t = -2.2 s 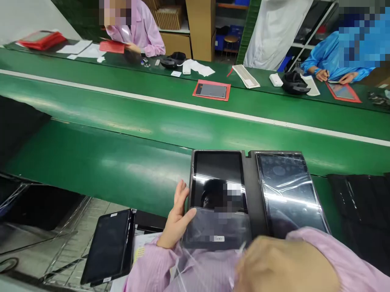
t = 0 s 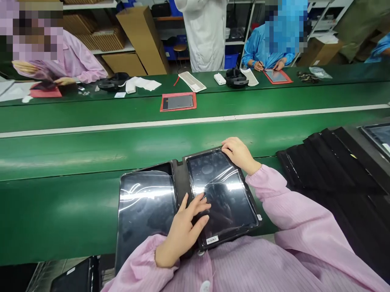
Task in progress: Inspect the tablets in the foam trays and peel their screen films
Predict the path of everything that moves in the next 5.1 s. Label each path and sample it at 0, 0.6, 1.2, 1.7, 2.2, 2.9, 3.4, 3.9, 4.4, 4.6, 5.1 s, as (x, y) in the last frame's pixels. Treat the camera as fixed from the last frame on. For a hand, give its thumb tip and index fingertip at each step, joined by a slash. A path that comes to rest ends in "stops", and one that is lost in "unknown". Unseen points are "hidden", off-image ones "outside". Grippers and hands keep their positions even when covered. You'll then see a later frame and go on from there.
grey tablet: (146, 215) (146, 215) (146, 215) (146, 215) (146, 215) (140, 229) (150, 199) (178, 184) (178, 216) (173, 241) (151, 254)
grey tablet: (221, 195) (221, 195) (221, 195) (221, 195) (221, 195) (180, 234) (151, 199) (172, 217) (170, 240) (165, 266) (151, 275)
clear screen film with label: (146, 215) (146, 215) (146, 215) (146, 215) (146, 215) (136, 233) hidden hidden hidden hidden hidden
clear screen film with label: (221, 195) (221, 195) (186, 210) (210, 174) (223, 190) (183, 231) (154, 196) (176, 212) hidden hidden hidden
left hand: (204, 216)/(207, 195) (203, 215)/(206, 195) (186, 204)/(187, 188) (181, 186)/(197, 169) (194, 235)/(212, 235) (113, 223)/(120, 206) (132, 225)/(127, 198) outside/(108, 233) outside/(144, 227) outside/(139, 246) outside/(128, 249)
right hand: (223, 150)/(221, 154) (222, 150)/(220, 151) (259, 206)/(245, 209) (227, 166)/(231, 172) (234, 173)/(240, 174) (186, 208)/(194, 187) unknown

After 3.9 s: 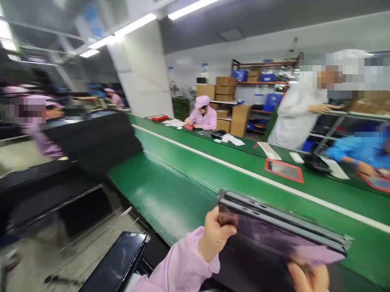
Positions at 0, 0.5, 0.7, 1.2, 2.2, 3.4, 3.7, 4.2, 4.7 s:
grey tablet: (283, 219) (290, 241) (289, 255) (267, 254) (262, 249) (263, 249) (264, 255) (268, 255) (275, 239)
grey tablet: (280, 239) (290, 251) (290, 265) (270, 268) (274, 252) (272, 248) (275, 255) (278, 258) (289, 244)
left hand: (236, 226)/(235, 218) (257, 245)/(258, 231) (257, 258)/(261, 240) (248, 252)/(250, 236) (268, 194)/(267, 189) (267, 202)/(264, 189) (266, 207)/(264, 189) unknown
right hand: (287, 255)/(286, 250) (324, 275)/(305, 250) (329, 291)/(309, 261) outside/(305, 263) (272, 198)/(268, 189) (269, 203)/(265, 190) (270, 208)/(266, 189) (278, 248)/(277, 226) (290, 191)/(276, 179)

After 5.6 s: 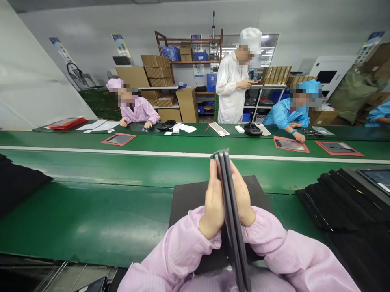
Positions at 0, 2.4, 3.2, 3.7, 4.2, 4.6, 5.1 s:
grey tablet: (229, 219) hidden (181, 199) (212, 200) (234, 203) (215, 193) (211, 211)
grey tablet: (236, 219) (230, 208) (268, 196) (258, 209) stops
clear plastic film: hidden hidden (180, 200) (211, 204) (166, 211) (216, 196) hidden
left hand: (217, 178)/(217, 163) (221, 238)/(222, 220) (177, 219)/(172, 214) (196, 231)/(195, 215) (215, 234)/(217, 219) (217, 216)/(216, 205) (193, 205)/(190, 194)
right hand: (232, 171)/(223, 157) (232, 257)/(235, 259) (265, 202)/(261, 182) (240, 193)/(254, 204) outside (255, 206)/(259, 190) (240, 205)/(231, 191)

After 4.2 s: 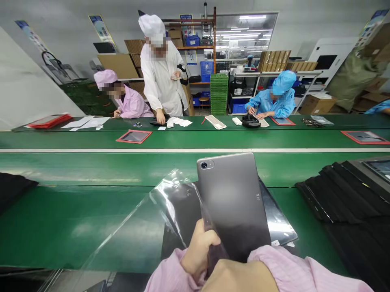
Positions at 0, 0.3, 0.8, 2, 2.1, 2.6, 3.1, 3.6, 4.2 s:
grey tablet: (235, 207) (215, 199) (210, 222) (234, 172) (240, 173) outside outside stops
grey tablet: (277, 219) (277, 219) (277, 219) (368, 233) outside outside hidden hidden hidden
black foam tray: (195, 219) (195, 219) (195, 219) (279, 200) (289, 202) outside outside stops
clear screen film with label: hidden hidden (209, 222) (258, 173) (265, 175) outside outside hidden hidden
clear screen film with label: (277, 219) (277, 219) (277, 219) (368, 233) outside outside hidden hidden hidden
clear plastic film: (158, 223) (214, 199) hidden hidden hidden hidden hidden hidden hidden
clear screen film with label: hidden hidden hidden hidden hidden hidden hidden (204, 224) (195, 276)
left hand: (216, 241)/(217, 223) (216, 223)/(215, 209) (189, 213)/(186, 197) unknown
right hand: outside (261, 216)/(264, 196) (242, 210)/(232, 192) (383, 248)/(363, 213) outside unknown

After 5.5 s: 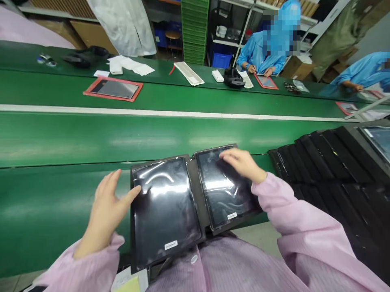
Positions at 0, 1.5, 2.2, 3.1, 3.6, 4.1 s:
grey tablet: (165, 209) (165, 209) (165, 209) (165, 209) (156, 190) (145, 164)
grey tablet: (225, 185) (225, 185) (225, 185) hidden hidden (188, 190)
clear screen film with label: (225, 185) (187, 172) (237, 219) hidden hidden (191, 180)
left hand: (140, 185)/(129, 173) (158, 193)/(161, 202) (213, 227)/(217, 226) unknown
right hand: (222, 161)/(216, 162) (260, 175)/(256, 174) (254, 205)/(249, 212) unknown

